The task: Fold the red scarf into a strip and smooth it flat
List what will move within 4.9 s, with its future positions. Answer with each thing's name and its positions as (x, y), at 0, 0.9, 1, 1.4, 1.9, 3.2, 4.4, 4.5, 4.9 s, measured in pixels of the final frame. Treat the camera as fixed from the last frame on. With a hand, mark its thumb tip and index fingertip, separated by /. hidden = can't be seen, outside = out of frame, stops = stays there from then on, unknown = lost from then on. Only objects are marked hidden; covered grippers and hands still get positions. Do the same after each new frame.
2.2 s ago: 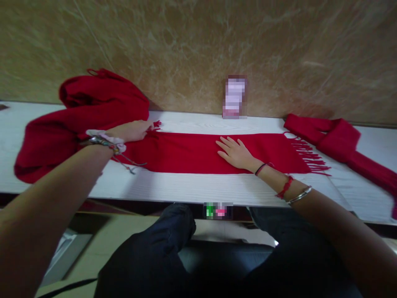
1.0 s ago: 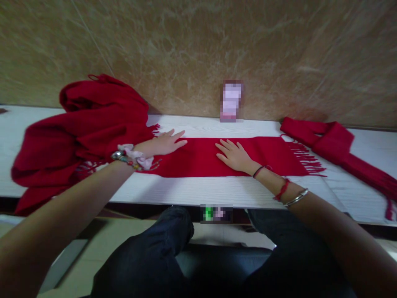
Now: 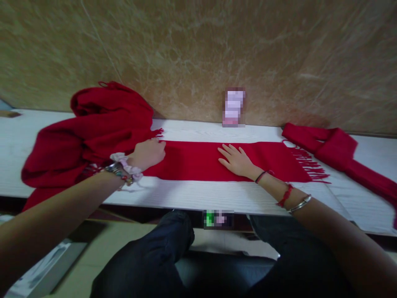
left hand: (169, 148)/(166, 148) (194, 164)/(198, 155) (183, 161)/(178, 150) (198, 157)/(200, 147) (186, 150)/(184, 138) unknown
right hand: (220, 159)/(218, 149) (220, 159)/(218, 149) (220, 159)/(218, 149) (220, 159)/(219, 149) (220, 159)/(218, 149) (272, 150)/(272, 143) (275, 152)/(274, 144) (256, 151)/(256, 140) (243, 157)/(239, 148)

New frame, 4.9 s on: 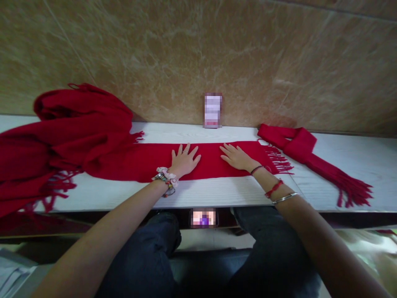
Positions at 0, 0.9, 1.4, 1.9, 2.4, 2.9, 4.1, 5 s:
long red fringed scarf: (158, 159) (157, 160) (158, 159) (161, 163) (157, 162) (159, 163) (165, 163) (200, 152)
right hand: (222, 157)/(219, 149) (214, 169)/(212, 157) (260, 160)/(254, 156) (200, 177)/(196, 170) (187, 175)/(183, 177) (189, 178)/(177, 174) (192, 175)/(192, 178) (269, 144)/(264, 147)

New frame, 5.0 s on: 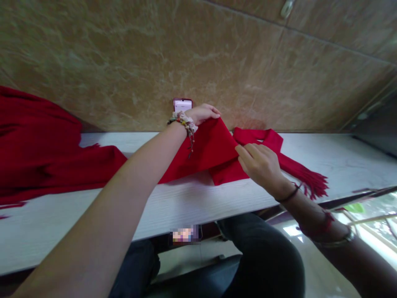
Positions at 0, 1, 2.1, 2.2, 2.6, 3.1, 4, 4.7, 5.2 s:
long red fringed scarf: (171, 166) (165, 168) (155, 171) (156, 171) (155, 172) stops
left hand: (218, 118)/(221, 116) (231, 164)/(231, 155) (218, 170)/(210, 154) (220, 177)/(211, 159) (206, 182)/(209, 172) (204, 175)/(208, 173) (206, 174)/(210, 173) (206, 187)/(212, 184) (213, 163)/(211, 154)
right hand: (240, 153)/(236, 154) (256, 176)/(243, 173) (229, 155)/(225, 146) (222, 162)/(217, 152) (220, 166)/(214, 157) (225, 171)/(219, 162) (230, 173)/(226, 175) (232, 180)/(228, 182) (218, 161)/(216, 152)

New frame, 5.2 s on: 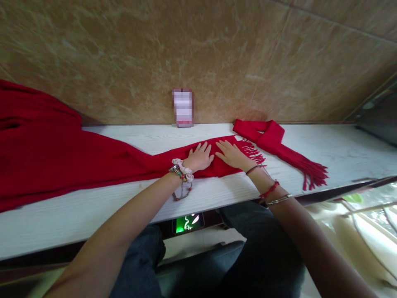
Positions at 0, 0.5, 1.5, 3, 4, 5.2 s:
long red fringed scarf: (155, 166) (155, 165) (155, 165) (155, 164) (155, 165) (146, 164)
left hand: (213, 155)/(211, 146) (218, 162)/(209, 145) (220, 169)/(208, 146) (218, 169)/(207, 146) (217, 169)/(208, 148) (142, 171)/(147, 161)
right hand: (218, 153)/(216, 144) (225, 148)/(223, 139) (231, 143)/(230, 137) (216, 148)/(213, 140) (220, 154)/(216, 147) (219, 150)/(217, 143)

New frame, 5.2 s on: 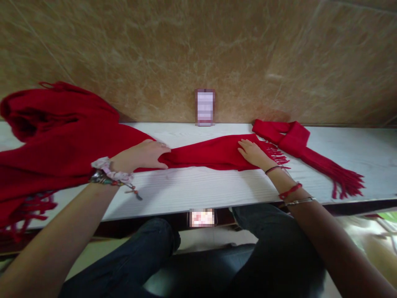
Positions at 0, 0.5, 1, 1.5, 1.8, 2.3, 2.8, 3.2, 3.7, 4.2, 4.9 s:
long red fringed scarf: (171, 157) (168, 149) (169, 150) (170, 151) (170, 149) (161, 152) (155, 149) (152, 154) (150, 157) (155, 164) (156, 160)
left hand: (167, 164)/(171, 155) (161, 145)/(165, 145) (183, 162)/(186, 157) (198, 159)/(201, 159) (164, 148)/(167, 147) (138, 163)/(139, 159) (78, 154)/(88, 151) (80, 174)/(81, 172) (5, 154)/(20, 155) (127, 151)/(135, 148) (188, 174)/(188, 172)
right hand: (239, 148)/(236, 142) (222, 170)/(212, 154) (228, 164)/(215, 154) (222, 162)/(219, 164) (222, 163)/(219, 165) (222, 164)/(221, 165) (225, 163)/(222, 164) (226, 164)/(222, 165) (227, 165)/(222, 166) (223, 167)/(215, 166) (221, 168)/(215, 169)

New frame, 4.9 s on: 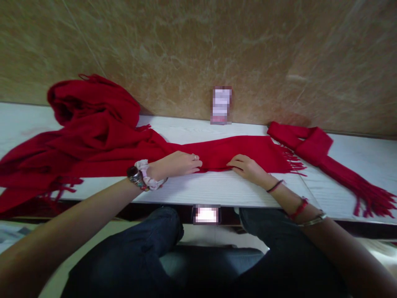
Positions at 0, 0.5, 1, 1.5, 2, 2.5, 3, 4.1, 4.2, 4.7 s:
left hand: (199, 168)/(199, 167) (182, 160)/(186, 162) (188, 168)/(193, 169) (184, 169)/(194, 168) (194, 173)/(200, 171) (195, 174)/(201, 171) (196, 180)/(200, 172) (177, 142)/(176, 142) (176, 141)/(177, 143) (177, 146)/(182, 148)
right hand: (232, 167)/(225, 168) (232, 166)/(226, 166) (231, 169)/(226, 167) (231, 172)/(226, 171) (209, 146)/(206, 145) (207, 149)/(207, 149) (203, 134)/(202, 135) (231, 160)/(228, 151) stops

